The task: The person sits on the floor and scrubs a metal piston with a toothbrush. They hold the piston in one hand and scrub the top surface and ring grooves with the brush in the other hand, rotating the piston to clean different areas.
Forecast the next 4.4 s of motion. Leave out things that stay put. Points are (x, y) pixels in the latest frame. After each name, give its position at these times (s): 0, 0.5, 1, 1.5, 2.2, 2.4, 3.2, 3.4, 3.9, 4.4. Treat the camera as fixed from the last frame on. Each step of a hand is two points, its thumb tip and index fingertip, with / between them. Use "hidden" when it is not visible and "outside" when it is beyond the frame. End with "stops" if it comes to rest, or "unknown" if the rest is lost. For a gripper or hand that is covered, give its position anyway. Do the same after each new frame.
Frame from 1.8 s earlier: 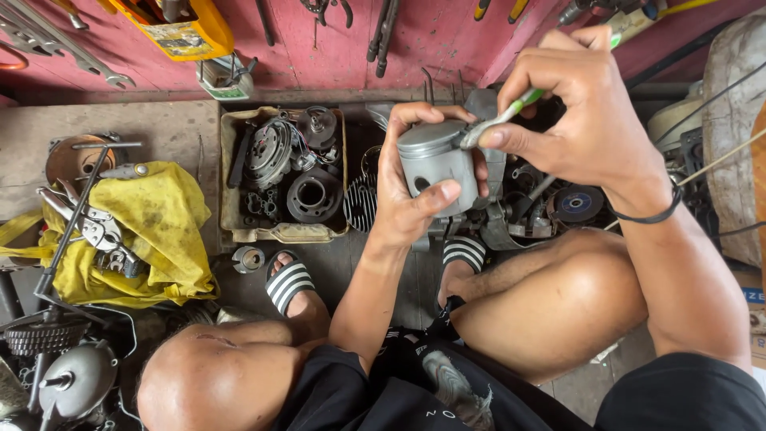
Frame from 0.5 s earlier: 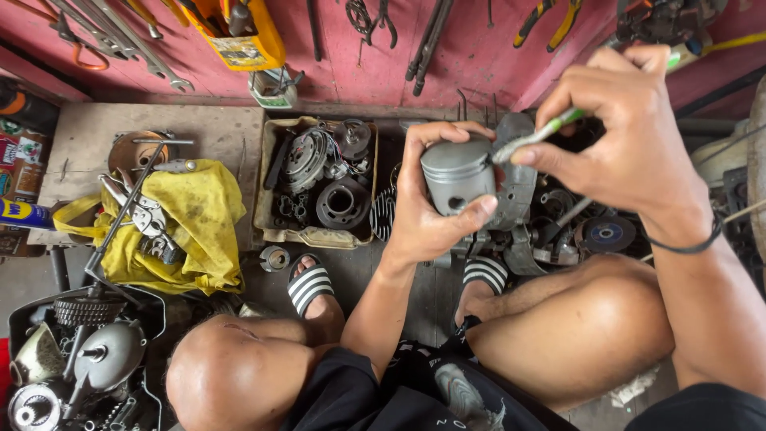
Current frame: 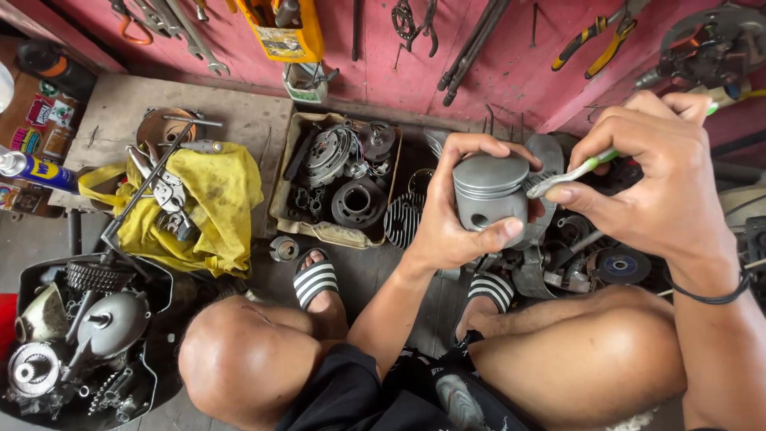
gray metal piston: (492, 198) (476, 182) (500, 187) (498, 186) (508, 188) (510, 189) (513, 182) stops
green and white toothbrush: (612, 154) (619, 150) (610, 142) (604, 154) (619, 163) (629, 156) (631, 151) (623, 158) (623, 163) (651, 145)
left hand: (518, 225)/(500, 158) (492, 191)/(479, 142) (525, 206)/(510, 142) (529, 212)/(506, 152) (538, 215)/(512, 154) (539, 209)/(515, 153) (543, 202)/(515, 147) (541, 202)/(517, 146) (545, 200)/(481, 111) (554, 204)/(512, 134)
right hand: (547, 197)/(583, 177) (577, 185)/(592, 176) (554, 163)/(588, 168) (540, 188)/(576, 176) (538, 206)/(584, 186) (554, 195)/(603, 180) (549, 190)/(599, 174) (547, 195)/(593, 180) (546, 205)/(593, 187) (566, 175)/(616, 166)

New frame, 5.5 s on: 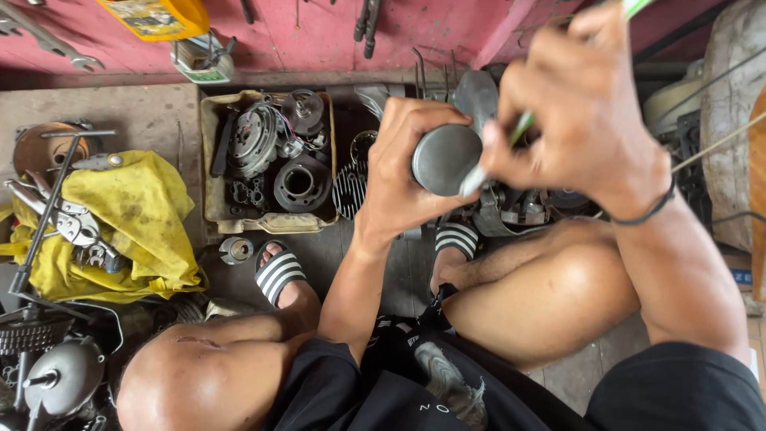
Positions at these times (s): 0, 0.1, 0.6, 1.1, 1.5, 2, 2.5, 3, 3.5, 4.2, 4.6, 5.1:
gray metal piston: (448, 160) (448, 158) (451, 163) (459, 173) (455, 166) (448, 158) (460, 175) (451, 168) (449, 181) (448, 174) (437, 170) (443, 163)
green and white toothbrush: (531, 114) (560, 83) (534, 115) (547, 113) (528, 115) (536, 100) (574, 79) (551, 60) (515, 99) (533, 87) (519, 100) (547, 77)
left hand: (488, 189)/(460, 122) (490, 174)/(460, 123) (488, 194)/(466, 126) (498, 193)/(477, 137) (494, 178)/(471, 130) (484, 177)/(464, 126) (496, 193)/(477, 136) (487, 182)/(462, 129) (479, 188)/(456, 142) (479, 188)/(460, 137) (469, 177)/(452, 137) (475, 178)/(456, 127)
right hand: (485, 117)/(517, 119) (509, 79)/(556, 96) (484, 114)/(522, 122) (487, 113)/(529, 125) (477, 112)/(516, 123) (486, 101)/(514, 108) (518, 65)/(568, 89) (488, 54)/(525, 77) (440, 107)/(483, 120) (460, 89)/(502, 105) (447, 105)/(486, 125) (482, 72)/(522, 94)

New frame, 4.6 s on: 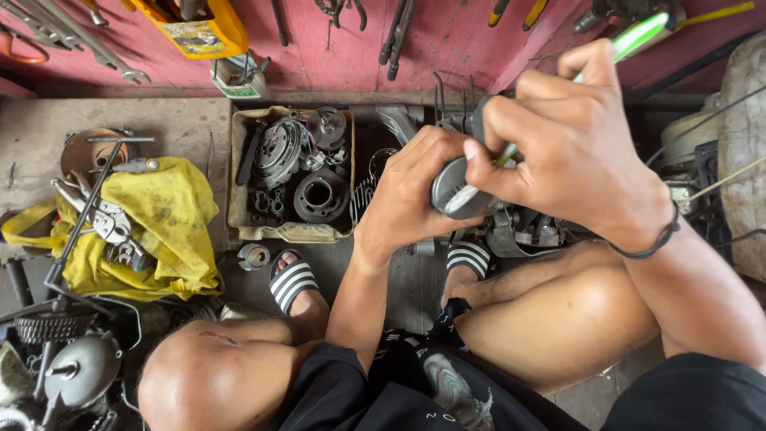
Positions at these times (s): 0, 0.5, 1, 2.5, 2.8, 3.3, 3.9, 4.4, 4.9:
gray metal piston: (458, 188) (464, 182) (496, 189) (475, 183) (465, 185) (452, 186) (447, 190) (445, 187) (449, 182)
green and white toothbrush: (539, 126) (565, 106) (603, 130) (586, 113) (578, 103) (546, 126) (539, 132) (538, 134) (553, 105)
left hand: (489, 195)/(474, 157) (494, 197)/(478, 149) (526, 208)/(517, 156) (513, 200)/(495, 151) (502, 200)/(482, 153) (491, 211)/(469, 154) (484, 219)/(464, 156) (479, 225)/(462, 153) (486, 197)/(464, 149)
right hand: (470, 128)/(507, 147) (504, 100)/(542, 121) (531, 124)/(570, 142) (524, 108)/(558, 123) (515, 98)/(553, 116) (479, 137)/(513, 147) (472, 140)/(505, 153) (468, 143)/(505, 156) (503, 91)/(548, 119)

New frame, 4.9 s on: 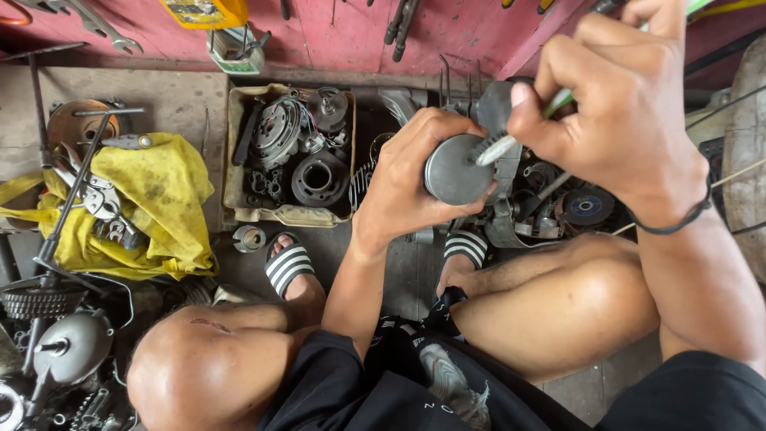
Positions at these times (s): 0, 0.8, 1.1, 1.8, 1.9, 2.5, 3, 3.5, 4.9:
green and white toothbrush: (572, 91) (558, 126) (550, 131) (579, 102) (590, 100) (598, 92) (567, 119) (589, 106) (593, 100)
left hand: (496, 186)/(476, 135) (491, 186)/(475, 139) (487, 179)/(476, 141) (488, 202)/(469, 131) (494, 200)/(470, 136) (497, 191)/(475, 136) (489, 191)/(469, 134) (492, 205)/(473, 134) (505, 194)/(484, 138)
right hand: (521, 74)/(566, 106) (481, 130)/(529, 152) (477, 136)/(520, 156) (505, 103)/(542, 122) (515, 102)/(558, 120) (523, 88)/(565, 114) (491, 123)/(528, 142) (513, 105)/(549, 127) (517, 100)/(554, 121)

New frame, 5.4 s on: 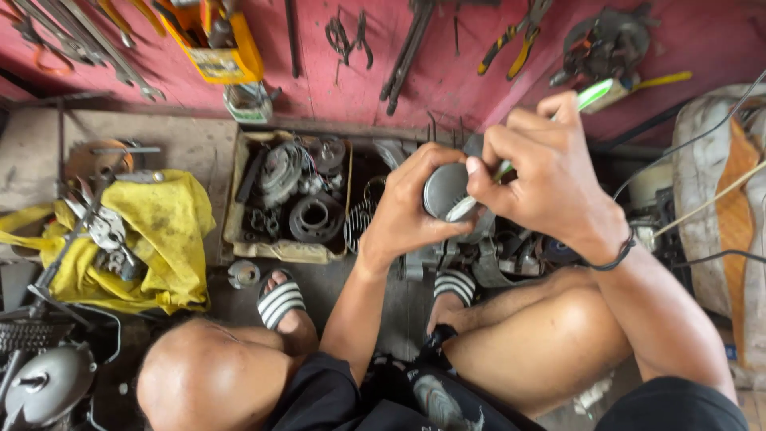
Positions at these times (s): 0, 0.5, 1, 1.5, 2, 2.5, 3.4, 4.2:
gray metal piston: (449, 192) (451, 193) (450, 203) (449, 202) (450, 209) (460, 214) (449, 213) (443, 199)
green and white toothbrush: (522, 156) (529, 138) (545, 159) (546, 137) (526, 159) (536, 154) (518, 160) (535, 147)
left hand: (478, 211)/(465, 166) (485, 210)/(467, 165) (478, 237)/(466, 177) (480, 215)/(463, 174) (484, 225)/(469, 181) (487, 231)/(473, 185) (484, 227)/(460, 193) (473, 217)/(456, 171)
right hand: (465, 163)/(500, 170) (492, 142)/(511, 148) (486, 158)/(516, 177) (488, 132)/(519, 152) (462, 165)/(495, 182) (472, 159)/(502, 176) (454, 166)/(487, 185) (475, 148)/(504, 163)

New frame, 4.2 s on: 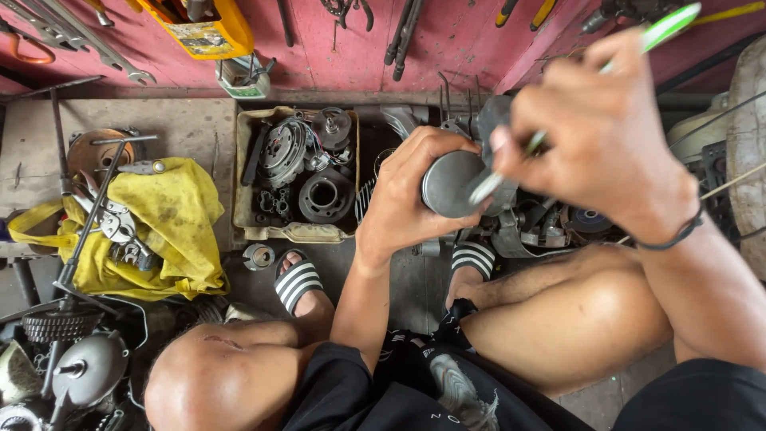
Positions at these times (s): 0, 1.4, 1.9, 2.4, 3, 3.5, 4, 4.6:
green and white toothbrush: (567, 117) (579, 129) (582, 115) (573, 139) (586, 116) (558, 137) (573, 121) (576, 112)
left hand: (491, 203)/(471, 151) (495, 223)/(474, 154) (499, 204)/(474, 151) (493, 224)/(474, 155) (500, 203)/(474, 150) (491, 195)/(470, 146) (498, 200)/(473, 145) (495, 192)/(470, 145)
right hand: (493, 122)/(528, 137) (499, 133)/(539, 154) (506, 120)/(546, 140) (492, 147)/(535, 166) (509, 119)/(553, 138) (479, 144)/(522, 163) (494, 124)/(535, 142) (509, 103)/(555, 131)

